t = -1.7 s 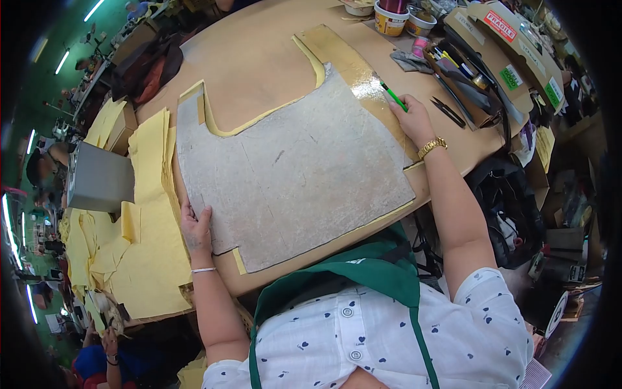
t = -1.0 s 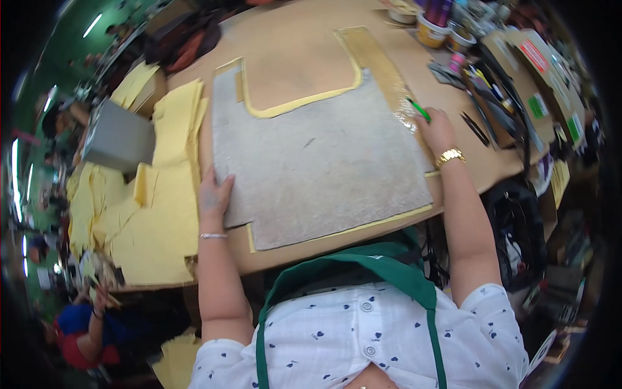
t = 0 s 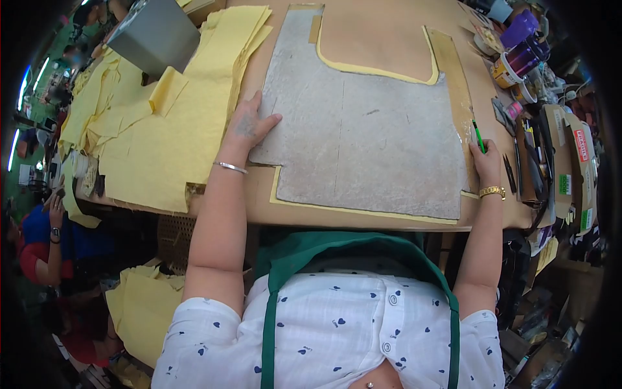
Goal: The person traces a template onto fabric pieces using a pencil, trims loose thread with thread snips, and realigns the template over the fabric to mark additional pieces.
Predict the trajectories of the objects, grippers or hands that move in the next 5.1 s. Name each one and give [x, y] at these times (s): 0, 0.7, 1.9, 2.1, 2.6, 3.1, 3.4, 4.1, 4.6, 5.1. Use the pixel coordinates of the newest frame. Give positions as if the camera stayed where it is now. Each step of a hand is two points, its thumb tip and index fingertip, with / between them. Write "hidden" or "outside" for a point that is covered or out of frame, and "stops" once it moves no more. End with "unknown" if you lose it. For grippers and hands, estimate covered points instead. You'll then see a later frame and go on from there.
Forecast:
green pencil: [479, 137] [483, 145] [480, 153] [482, 153] stops
left hand: [278, 117]/[256, 92] [277, 118]/[260, 90] [280, 126]/[269, 95] [274, 125]/[264, 95] [272, 124]/[256, 91] stops
right hand: [471, 142]/[478, 145] [474, 155]/[477, 156] [472, 164]/[478, 162] stops

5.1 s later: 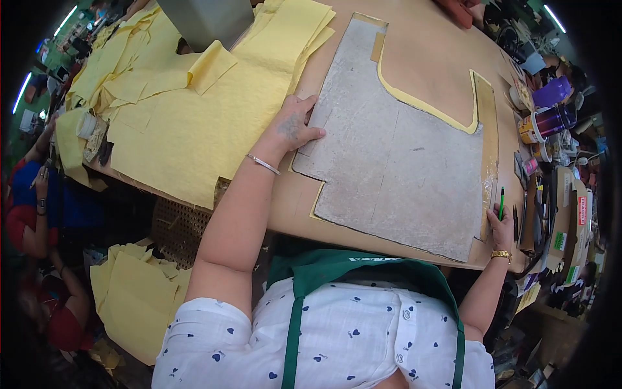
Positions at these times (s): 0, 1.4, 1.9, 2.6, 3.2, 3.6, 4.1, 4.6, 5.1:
grey U-shaped template: [400, 167] [398, 169] [407, 171] [419, 175] [442, 175] [444, 173] [445, 172] [403, 166] [406, 159]
green pencil: [502, 204] [502, 204] [500, 206] [511, 172] [504, 142] [503, 144] [501, 142] [501, 144] [505, 151]
left hand: [323, 135]/[314, 99] [318, 132]/[315, 100] [318, 132]/[316, 96] [430, 135]/[436, 126] [476, 115]/[476, 102] [476, 110]/[475, 96] [477, 107]/[475, 92] [412, 50]/[410, 43] [387, 42]/[373, 27]
right hand: [489, 211]/[493, 205] [489, 211]/[494, 204] [488, 212]/[493, 206] [505, 178]/[506, 181] [497, 148]/[499, 151] [498, 149]/[501, 149] [497, 149]/[499, 149] stops

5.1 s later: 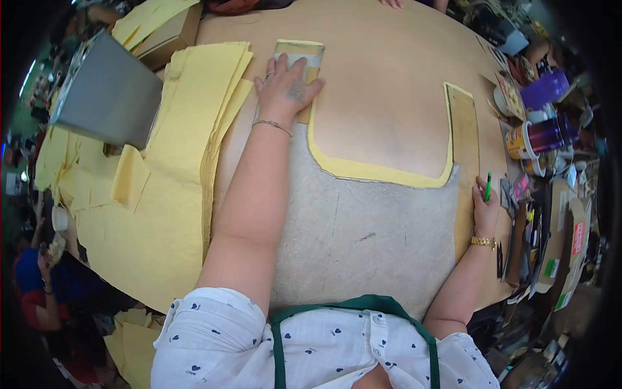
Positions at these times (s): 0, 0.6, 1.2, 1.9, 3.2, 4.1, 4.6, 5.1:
green pencil: [488, 188] [380, 30] [302, 22] [285, 28] [339, 69] [467, 171] [400, 82] [335, 64]
left hand: [322, 82]/[301, 61] [312, 77]/[294, 57] [308, 73]/[292, 56] [306, 72]/[292, 57] [308, 73]/[291, 55] stops
right hand: [474, 188]/[479, 180] [361, 38]/[356, 50] [293, 22]/[298, 21] [278, 33]/[281, 34] [319, 76]/[321, 75] [453, 179]/[453, 177] [382, 83]/[381, 85] [320, 69]/[324, 68]

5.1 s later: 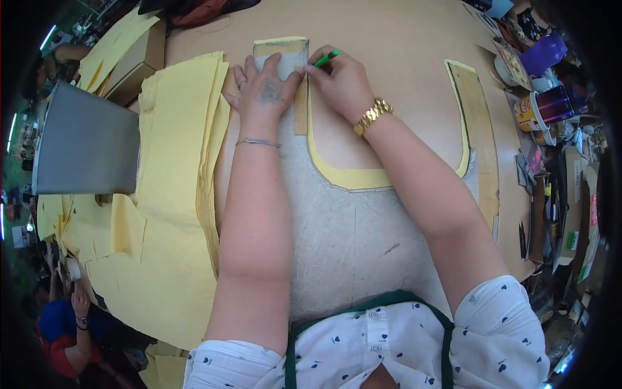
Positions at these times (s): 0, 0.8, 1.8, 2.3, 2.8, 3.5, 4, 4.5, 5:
green pencil: [325, 59] [489, 156] [335, 49] [323, 181] [490, 145] [481, 56] [484, 58] [502, 84] [513, 143]
right hand: [309, 68]/[313, 66] [474, 168]/[475, 163] [315, 61]/[321, 59] [319, 182]/[320, 174] [476, 158]/[477, 154] [467, 52]/[469, 54] [475, 61]/[477, 62] [493, 79]/[494, 81] [506, 141]/[506, 139]

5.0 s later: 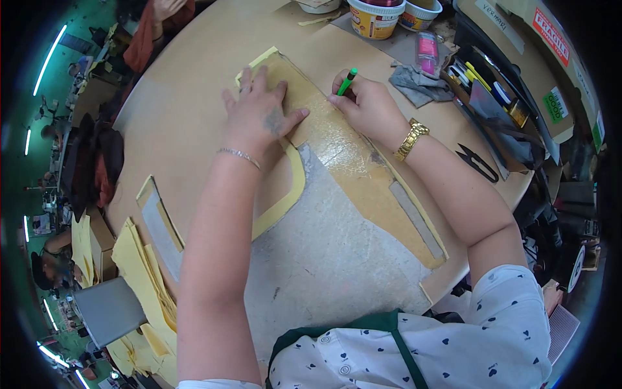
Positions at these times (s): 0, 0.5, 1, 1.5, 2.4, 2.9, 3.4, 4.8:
grey U-shaped template: [296, 263] [296, 263] [296, 263] [296, 263] [296, 263] [308, 267] [334, 238] [337, 226]
green pencil: [345, 85] [375, 114] [407, 163] [390, 139] [454, 226] [461, 208] [466, 196] [467, 198]
yellow fabric piece: [275, 212] [275, 212] [275, 212] [275, 212] [275, 212] [275, 212] [263, 226] outside
left hand: [308, 117]/[275, 84] [324, 127]/[285, 107] [413, 244]/[390, 182] [411, 245]/[389, 178] [222, 322]/[202, 322] [211, 346]/[218, 335] [232, 337]/[212, 336] outside
right hand: [329, 97]/[333, 90] [364, 132]/[369, 124] [398, 174]/[402, 166] [382, 156]/[386, 146] [450, 241]/[447, 231] [437, 226]/[444, 219] [453, 210]/[463, 200] [453, 210]/[468, 191]

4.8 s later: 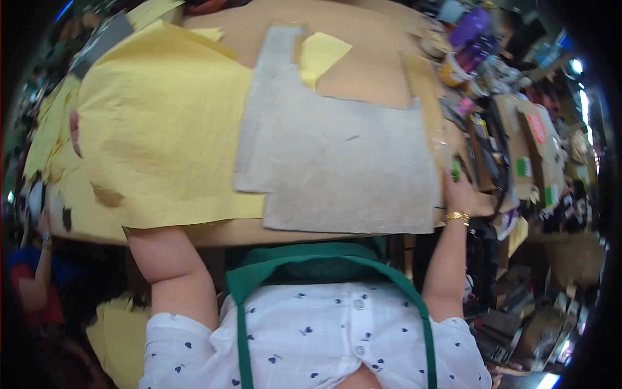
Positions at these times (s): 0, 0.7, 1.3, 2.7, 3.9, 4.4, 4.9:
grey U-shaped template: [345, 160] [352, 156] [343, 160] [345, 162] [339, 158] [325, 107] [319, 102]
yellow fabric piece: [170, 136] [149, 349] [118, 338] stops
yellow fabric piece: [83, 209] [83, 209] [83, 209] [119, 173] [119, 151] [347, 167] [337, 169]
left hand: [83, 113]/[119, 73] outside [166, 156]/[151, 152] [172, 149]/[162, 152] [172, 56]/[172, 74] [325, 142]/[323, 121] [233, 110]/[225, 87]

